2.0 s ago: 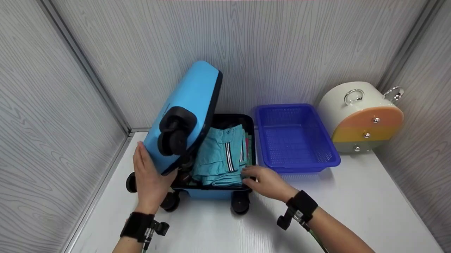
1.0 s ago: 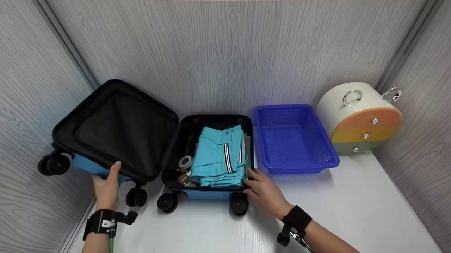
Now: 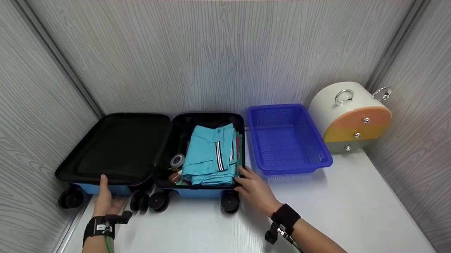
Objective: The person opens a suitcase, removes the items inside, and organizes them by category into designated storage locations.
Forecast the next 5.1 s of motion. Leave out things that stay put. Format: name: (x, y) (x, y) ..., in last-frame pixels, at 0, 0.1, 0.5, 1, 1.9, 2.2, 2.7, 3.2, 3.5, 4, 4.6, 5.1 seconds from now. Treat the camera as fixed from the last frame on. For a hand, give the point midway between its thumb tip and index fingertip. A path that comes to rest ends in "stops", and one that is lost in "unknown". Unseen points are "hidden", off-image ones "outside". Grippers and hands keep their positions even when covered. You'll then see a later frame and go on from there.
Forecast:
blue plastic basket: (287, 140) (287, 140) (287, 140) (287, 140) (286, 144) (284, 149) (285, 153) stops
folded turquoise shorts with stripe: (211, 155) (211, 155) (211, 155) (211, 155) (211, 155) (211, 155) (211, 155) (211, 155) (212, 153) (211, 152) (212, 150) (229, 137)
left hand: (101, 178) (102, 178) (104, 177) (161, 161) (198, 181) (197, 181) (198, 181) (182, 155) (182, 154) (188, 158) (188, 151) (208, 141)
right hand: (231, 180) (232, 179) (233, 177) (235, 175) (269, 170) (267, 176) (265, 181) (241, 154) (232, 150) (223, 153) (225, 154) (244, 144)

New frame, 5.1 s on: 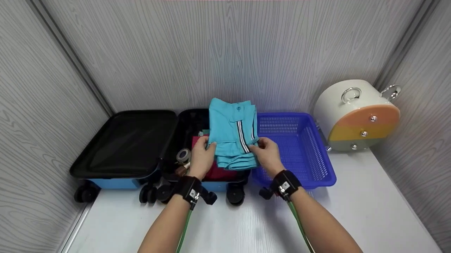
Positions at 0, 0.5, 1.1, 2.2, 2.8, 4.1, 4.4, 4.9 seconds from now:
folded turquoise shorts with stripe: (233, 134) (268, 138) (282, 144) (288, 148) stops
folded red shirt: (215, 167) (215, 167) (215, 167) (215, 167) (217, 154) (217, 151) (221, 142) (258, 137)
left hand: (213, 137) (243, 138) (261, 144) (214, 136) (190, 152) (193, 146) (198, 138) (232, 135)
right hand: (248, 141) (282, 142) (295, 147) (266, 138) (230, 160) (230, 148) (237, 140) (273, 134)

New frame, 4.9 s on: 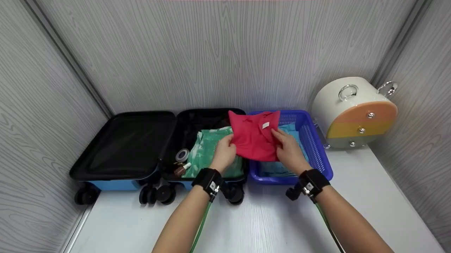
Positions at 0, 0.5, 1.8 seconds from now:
folded red shirt: (255, 136) (278, 140) (279, 149)
left hand: (230, 134) (256, 140) (237, 137)
right hand: (271, 132) (294, 135) (273, 137)

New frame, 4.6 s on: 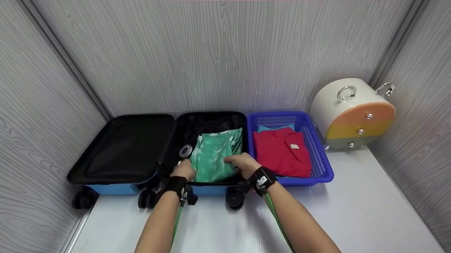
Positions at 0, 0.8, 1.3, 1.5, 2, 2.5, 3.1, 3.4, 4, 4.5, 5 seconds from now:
folded green tie-dye garment: (216, 155) (215, 154) (217, 151) (219, 147) (228, 139) (261, 135) (285, 146) (284, 148) stops
left hand: (187, 162) (194, 170) (191, 155) (192, 149) (201, 138) (237, 141) (264, 147) (260, 149) (260, 161) (261, 167) (267, 171)
right hand: (223, 157) (225, 152) (230, 143) (234, 140) (248, 132) (281, 132) (305, 144) (309, 143) (304, 150) (306, 154) (301, 154)

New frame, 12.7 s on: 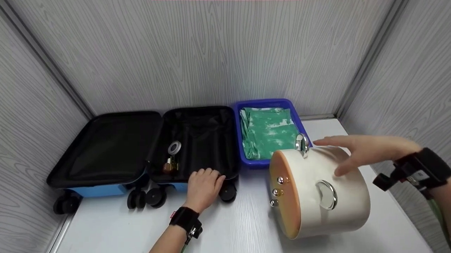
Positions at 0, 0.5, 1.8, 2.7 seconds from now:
orange organizer drawer: (288, 188) (294, 188) (283, 187) (277, 187)
left hand: (218, 174) (222, 169) (265, 177) (246, 178)
right hand: (319, 155) (330, 168) stops

